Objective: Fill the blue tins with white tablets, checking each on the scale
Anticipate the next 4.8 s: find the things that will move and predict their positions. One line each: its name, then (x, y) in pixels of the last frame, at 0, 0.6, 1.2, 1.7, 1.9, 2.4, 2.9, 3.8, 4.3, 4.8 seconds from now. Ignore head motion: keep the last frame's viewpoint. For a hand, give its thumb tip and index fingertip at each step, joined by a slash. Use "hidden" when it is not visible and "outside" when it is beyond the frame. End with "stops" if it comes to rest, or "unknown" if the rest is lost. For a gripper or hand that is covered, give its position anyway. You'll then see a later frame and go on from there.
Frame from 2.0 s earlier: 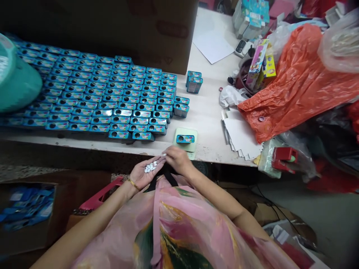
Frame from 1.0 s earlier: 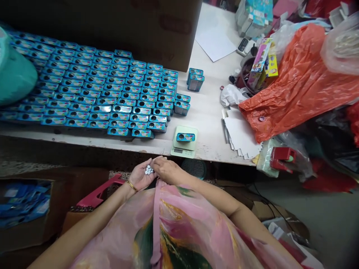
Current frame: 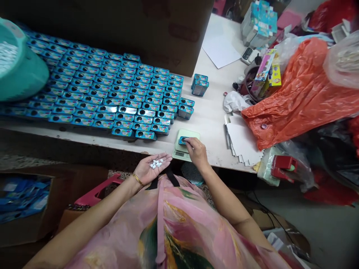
blue tin: (184, 140) (184, 140) (184, 140) (184, 140) (184, 140) (184, 140) (184, 140) (184, 140) (190, 127) (184, 87)
handful of white tablets: (156, 163) (150, 172) (156, 163) (154, 171) (156, 169) (159, 164) (156, 170) (159, 168) (151, 161) (136, 166)
left hand: (159, 157)/(166, 153) (156, 162)/(164, 157) (160, 156)/(167, 152) (158, 158)/(166, 157) (158, 158)/(163, 159) (163, 157)/(170, 155) (161, 159)/(170, 157) (163, 160)/(171, 159) (156, 154)/(159, 153) (140, 161)/(140, 155)
right hand: (186, 144)/(182, 141) (156, 173)/(154, 172) (186, 145)/(181, 142) (160, 169)/(157, 167) (159, 168)/(158, 167) (189, 143)/(185, 140) (161, 172)/(158, 170) (188, 145)/(184, 144) (195, 133)/(193, 124) (187, 91)/(185, 87)

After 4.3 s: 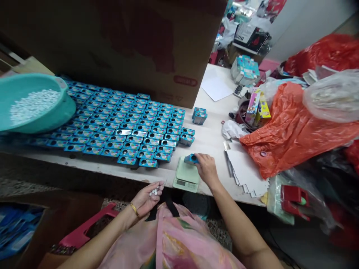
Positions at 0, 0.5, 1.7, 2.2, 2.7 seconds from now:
blue tin: (192, 159) (187, 122) (190, 126) stops
handful of white tablets: (154, 192) (138, 198) (153, 197) (156, 203) hidden
left hand: (159, 185)/(162, 183) (143, 192)/(143, 185) (156, 185)/(160, 187) (159, 191)/(165, 192) (167, 192)/(171, 185)
right hand: (197, 162)/(195, 154) (189, 122)/(188, 118) (158, 200)/(156, 192) (161, 204)/(156, 200) (189, 172)/(185, 169)

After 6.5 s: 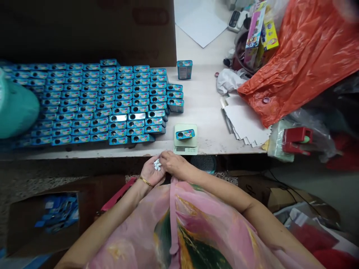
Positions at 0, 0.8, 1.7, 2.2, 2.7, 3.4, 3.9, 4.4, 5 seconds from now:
blue tin: (185, 134) (185, 134) (185, 134) (185, 134) (185, 134) (181, 136) (188, 79) (173, 81) (173, 81)
blue tin: (185, 69) (185, 69) (185, 69) (185, 69) (185, 69) (185, 69) (185, 69) (179, 69) (174, 132)
handful of white tablets: (157, 164) (158, 160) (155, 173) (158, 163) (156, 165) (153, 160) (130, 174) (137, 169) (145, 162)
left hand: (161, 155)/(166, 151) (158, 154)/(162, 150) (158, 163)/(160, 163) (160, 155)/(166, 151) (157, 159)/(163, 153) (155, 153)/(158, 148) (133, 167)/(133, 161) unknown
right hand: (163, 164)/(161, 163) (181, 132)/(177, 132) (160, 171)/(159, 170) (181, 142)/(179, 140) (184, 131)/(184, 131) (186, 140)/(181, 129) (192, 82)/(192, 73) (185, 71)/(183, 62) (185, 138)/(179, 127)

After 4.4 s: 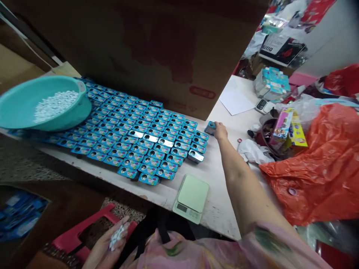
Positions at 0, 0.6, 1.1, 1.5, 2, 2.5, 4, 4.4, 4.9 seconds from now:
blue tin: (211, 128) (193, 200) (199, 228) stops
handful of white tablets: (132, 219) (145, 216) (140, 235) (141, 239) (171, 208) (168, 213) (168, 208) hidden hidden
right hand: (215, 130)/(216, 123) (198, 202)/(196, 187) (141, 255)/(140, 244) (146, 244)/(145, 238) (183, 205)/(179, 201) (180, 214)/(176, 205) (208, 208)/(204, 201) (184, 237)/(181, 226) (161, 252)/(155, 245)

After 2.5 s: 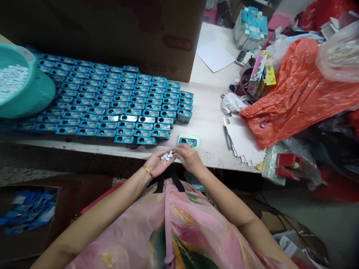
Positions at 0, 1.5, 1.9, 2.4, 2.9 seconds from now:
left hand: (168, 151)/(172, 149) (165, 153)/(167, 149) (167, 169)/(169, 163) (167, 177)/(171, 169) (161, 172)/(163, 165)
right hand: (176, 153)/(172, 149) (197, 143)/(194, 141) (182, 164)/(178, 159) (167, 179)/(163, 178) (190, 150)/(191, 137)

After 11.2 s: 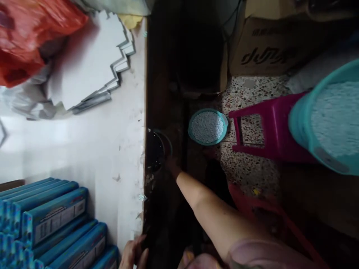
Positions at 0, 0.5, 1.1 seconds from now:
steel bowl of blue caps: (157, 149) (175, 159) (220, 197)
left hand: (146, 257)/(145, 237) (147, 256)/(149, 236) outside
right hand: (162, 159)/(164, 158) (181, 164)/(182, 163) (288, 263)/(285, 247)

